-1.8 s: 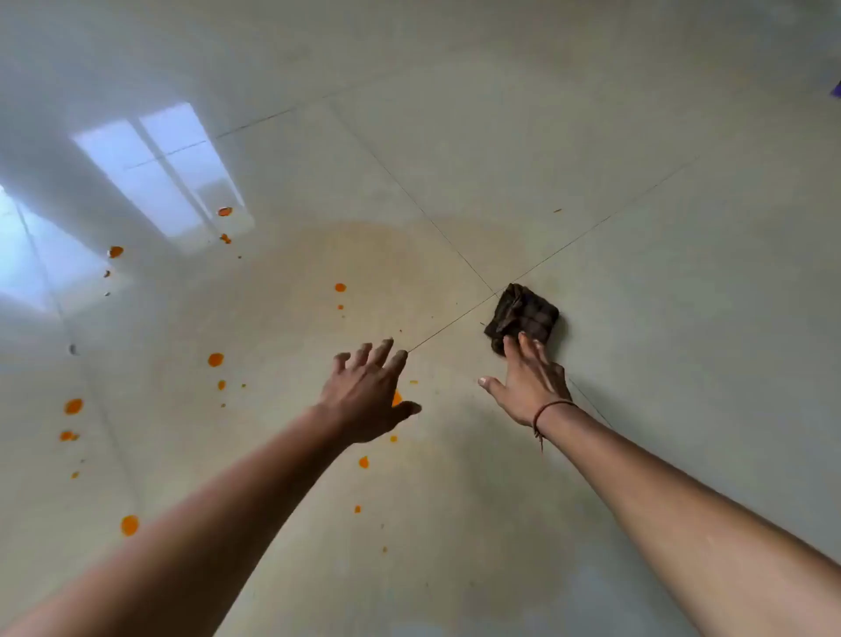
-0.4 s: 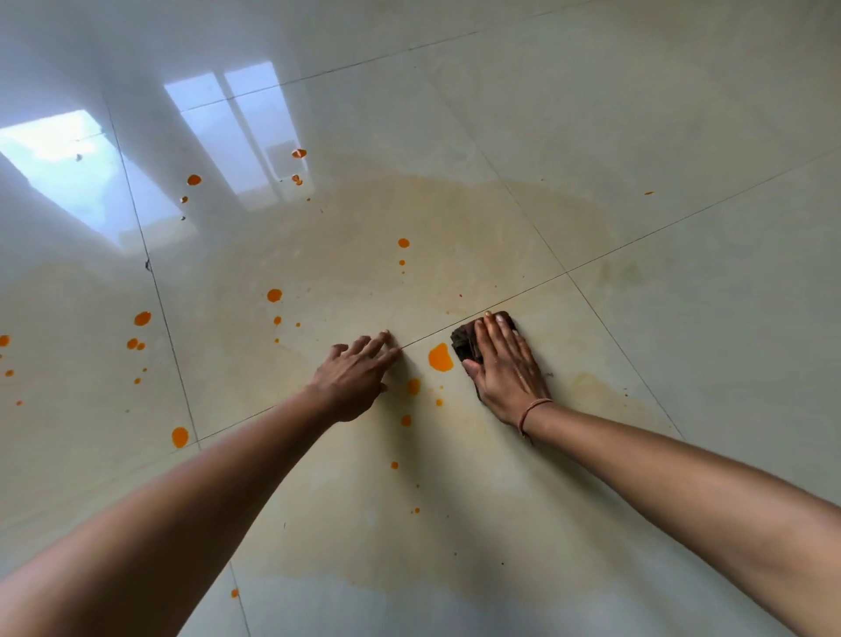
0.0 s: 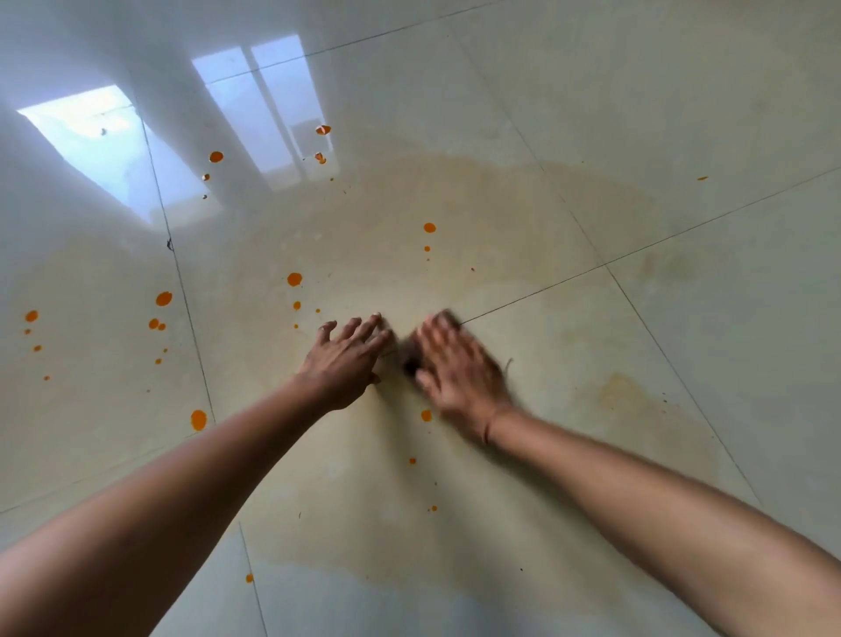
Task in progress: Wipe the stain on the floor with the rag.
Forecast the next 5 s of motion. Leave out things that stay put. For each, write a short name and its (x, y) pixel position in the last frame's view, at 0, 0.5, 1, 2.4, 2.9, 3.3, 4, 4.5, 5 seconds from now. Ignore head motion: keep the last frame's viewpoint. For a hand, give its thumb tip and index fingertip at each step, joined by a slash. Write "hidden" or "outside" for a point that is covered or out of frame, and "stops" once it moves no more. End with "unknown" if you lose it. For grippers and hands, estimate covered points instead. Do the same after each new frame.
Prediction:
dark brown rag: (434, 344) (425, 413) (444, 398) (405, 406) (451, 290) (415, 354) (471, 270) (419, 223) (413, 297)
left hand: (380, 371)/(390, 320) (363, 388)/(364, 325) (352, 394)/(362, 324) (362, 424)/(359, 328) (362, 425)/(358, 326) (361, 426)/(367, 327) (385, 381)/(368, 284) (388, 357)/(364, 258) (392, 356)/(345, 266)
right hand: (421, 368)/(426, 326) (428, 451)/(412, 402) (450, 428)/(431, 382) (418, 434)/(389, 395) (436, 309)/(449, 272) (422, 381)/(402, 339) (460, 290)/(466, 257) (408, 238)/(421, 210) (415, 328)/(408, 291)

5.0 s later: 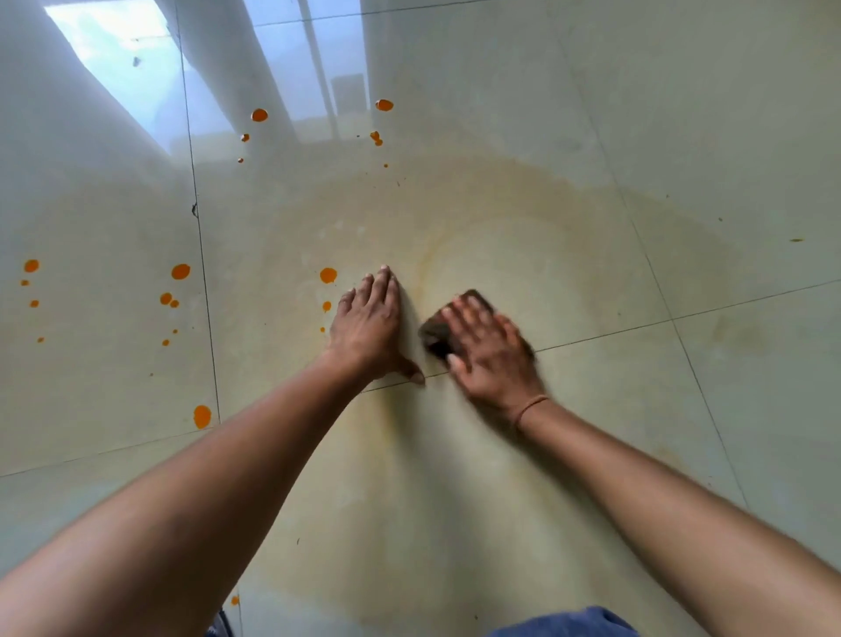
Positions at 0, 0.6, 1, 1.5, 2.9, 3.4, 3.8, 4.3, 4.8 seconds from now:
dark brown rag: (463, 327) (456, 236) (407, 255) (421, 307) (401, 296) (355, 355) (374, 277) (330, 311) (280, 274)
left hand: (425, 383)/(388, 271) (391, 393)/(362, 297) (388, 393)/(360, 301) (387, 388)/(357, 310) (289, 370)/(292, 254) (265, 354)/(282, 239) (240, 330)/(254, 230) stops
right hand: (455, 356)/(452, 311) (434, 257)/(453, 216) (394, 276)/(406, 231) (415, 337)/(407, 288) (381, 321)/(398, 274) (333, 387)/(353, 335) (352, 303)/(376, 258) (306, 341)/(332, 294) (270, 306)/(277, 261)

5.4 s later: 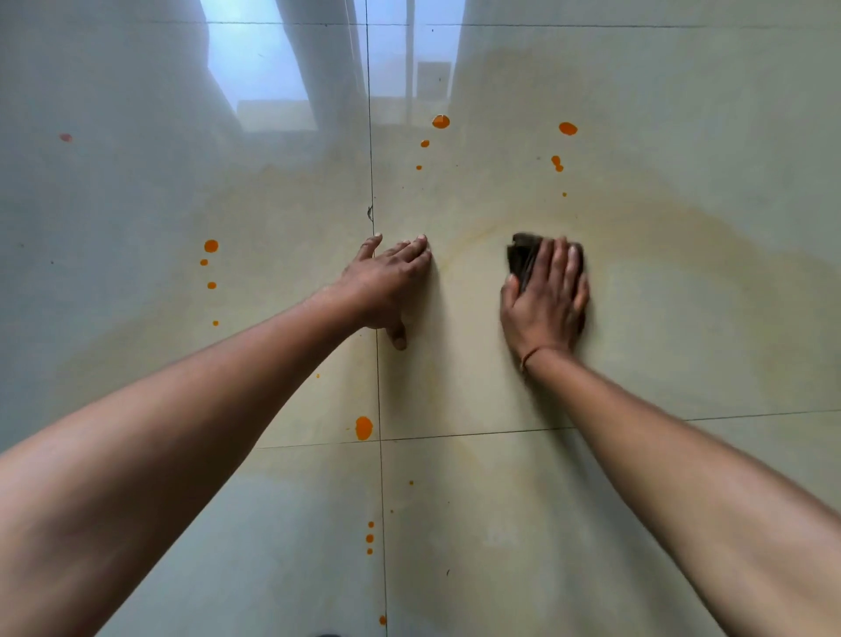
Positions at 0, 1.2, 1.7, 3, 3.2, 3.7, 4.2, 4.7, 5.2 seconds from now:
dark brown rag: (544, 267) (458, 308) (473, 346) (370, 452) (372, 406) (366, 570) (377, 539) (371, 440) (342, 461)
left hand: (401, 347)/(426, 244) (401, 344)/(427, 243) (402, 344)/(397, 259) (315, 496)/(301, 409) (315, 494)/(302, 406) (308, 493)/(267, 432) (300, 499)/(266, 447) (297, 507)/(267, 445) (265, 485)/(251, 367)
right hand: (515, 280)/(550, 246) (448, 341)/(453, 293) (473, 383)/(458, 331) (374, 488)/(343, 440) (365, 435)/(355, 380) (388, 608)/(337, 574) (398, 565)/(355, 534) (375, 477)/(351, 422) (361, 493)/(321, 454)

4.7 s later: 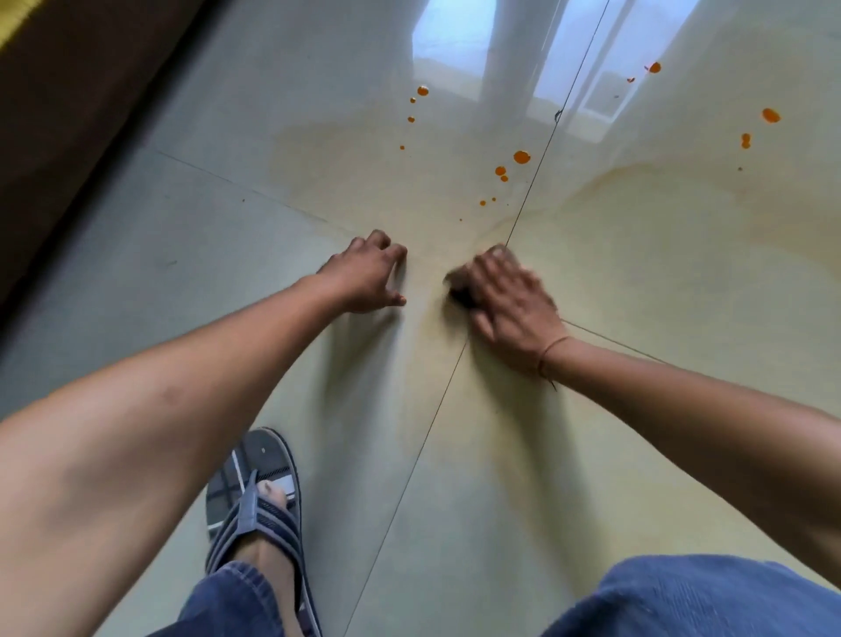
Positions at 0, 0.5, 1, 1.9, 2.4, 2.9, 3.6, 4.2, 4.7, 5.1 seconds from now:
dark brown rag: (482, 281) (452, 287) (530, 199) (545, 150) (444, 171) (436, 155) (464, 61) (516, 87) (429, 142) (424, 141)
left hand: (405, 299)/(401, 248) (392, 270)/(417, 184) (388, 267)/(420, 188) (423, 254)/(436, 162) (410, 239)/(407, 150) (373, 205)/(363, 104) stops
right hand: (473, 308)/(471, 262) (455, 316)/(438, 273) (502, 208)/(538, 180) (531, 163)/(549, 132) (433, 200)/(443, 161) (440, 177)/(433, 140) (440, 70)/(461, 44) (491, 95)/(509, 71) (418, 157)/(425, 126) (459, 54)/(449, 79)

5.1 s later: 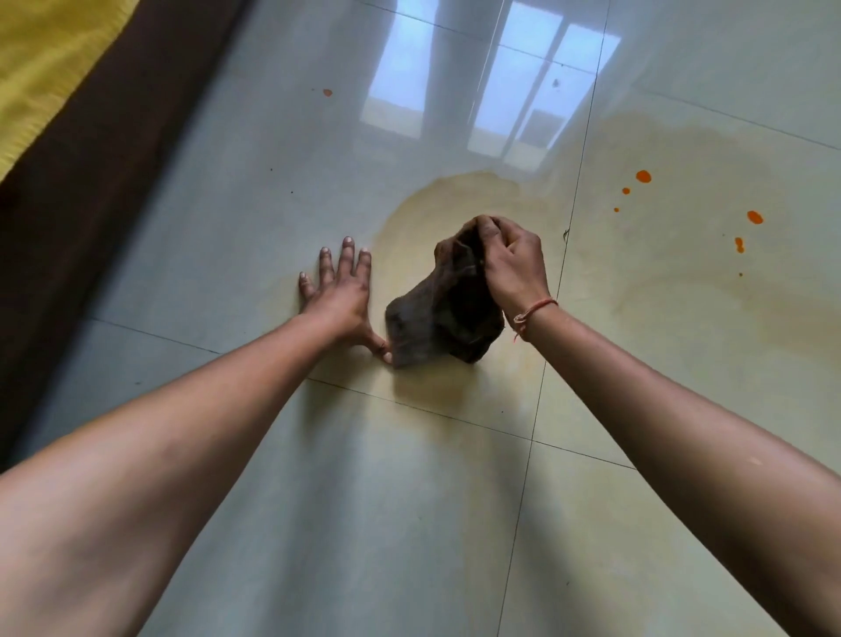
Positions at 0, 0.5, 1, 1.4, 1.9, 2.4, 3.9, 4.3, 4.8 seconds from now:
dark brown rag: (447, 299) (435, 312) (522, 118) (461, 274) (451, 323) (472, 313) (442, 372) (458, 336) (464, 307)
left hand: (394, 363)/(360, 248) (392, 364)/(360, 249) (396, 366)/(360, 248) (394, 364)/(360, 248) (380, 369)/(364, 248) (354, 375)/(360, 250) (358, 370)/(356, 245) (368, 360)/(366, 240) (366, 358)/(367, 238)
right hand: (480, 216)/(466, 233) (408, 328)/(429, 273) (529, 127)/(515, 100) (444, 326)/(428, 307) (406, 325)/(418, 274) (436, 316)/(439, 265) (414, 396)/(392, 348) (426, 348)/(410, 304) (417, 307)/(429, 260)

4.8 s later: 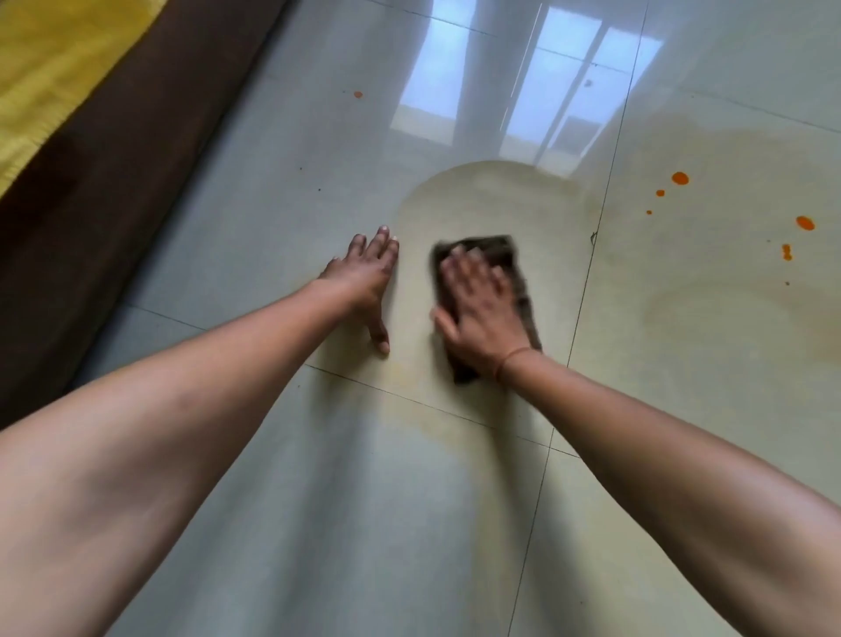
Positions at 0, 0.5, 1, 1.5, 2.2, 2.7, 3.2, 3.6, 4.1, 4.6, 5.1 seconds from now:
dark brown rag: (484, 307) (534, 337) (633, 322) (634, 295) (631, 281) (680, 193) (653, 212) (640, 217) (667, 242) (715, 199) (637, 199)
left hand: (382, 355)/(389, 237) (433, 339)/(433, 235) (520, 324)/(543, 215) (522, 328)/(542, 220) (566, 234)/(604, 147) stops
right hand: (436, 306)/(449, 259) (497, 346)/(490, 298) (585, 310)/(606, 265) (595, 279)/(625, 243) (595, 262)/(621, 230) (649, 175)/(685, 149) (619, 194)/(653, 162) (602, 203)/(626, 167) (635, 230)/(650, 193) (680, 180)/(717, 155) (601, 185)/(630, 149)

